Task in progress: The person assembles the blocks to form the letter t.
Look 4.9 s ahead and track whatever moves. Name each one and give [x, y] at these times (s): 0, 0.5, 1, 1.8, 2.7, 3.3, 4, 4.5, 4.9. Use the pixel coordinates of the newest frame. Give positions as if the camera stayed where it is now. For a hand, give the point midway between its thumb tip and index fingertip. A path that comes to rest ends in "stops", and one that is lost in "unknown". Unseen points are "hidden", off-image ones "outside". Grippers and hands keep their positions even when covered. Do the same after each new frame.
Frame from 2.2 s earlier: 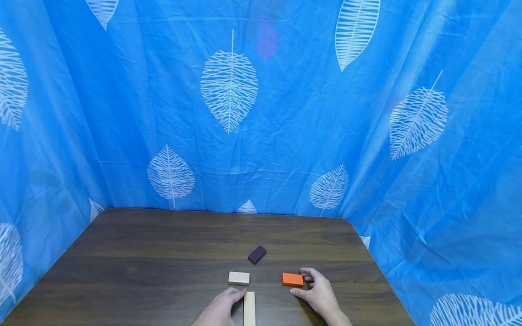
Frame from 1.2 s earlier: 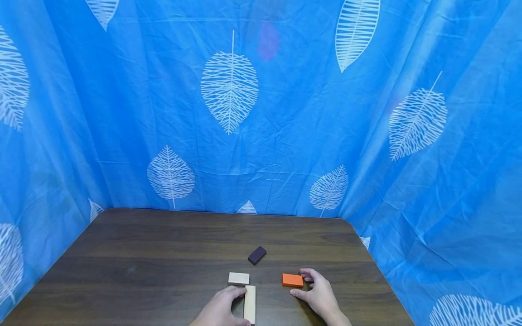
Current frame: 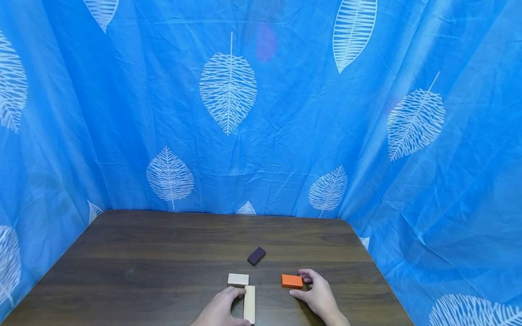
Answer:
orange block: [292, 282] [292, 282] [291, 281] [291, 280] [288, 282] [283, 282] [279, 281] [275, 281] [272, 281]
left hand: [249, 310] [249, 310] [248, 312] [245, 315] [242, 323] [242, 323] [243, 322] [243, 323] [237, 320]
right hand: [297, 284] [297, 283] [297, 284] [296, 284] [292, 285] [287, 285] [284, 284] [280, 284] [277, 284]

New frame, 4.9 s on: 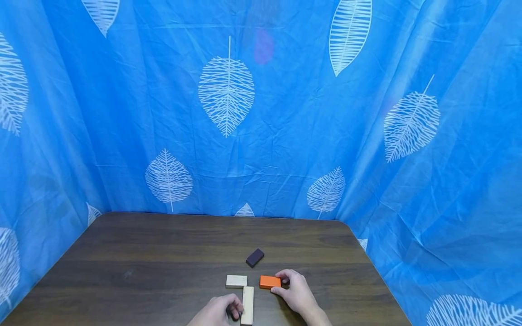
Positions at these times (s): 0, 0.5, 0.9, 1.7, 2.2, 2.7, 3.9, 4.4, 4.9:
orange block: [270, 283] [265, 283] [263, 282] [259, 282] stops
right hand: [275, 286] [270, 286] [267, 285] [263, 285] [262, 285] [262, 286] [262, 283] [268, 279] [266, 278]

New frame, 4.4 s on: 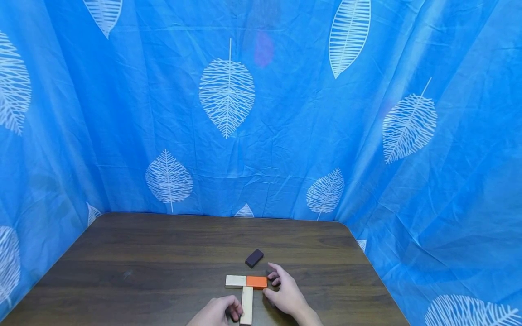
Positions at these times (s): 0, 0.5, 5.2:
left hand: [235, 323] [239, 324] outside
right hand: [267, 279] [266, 278] [269, 291]

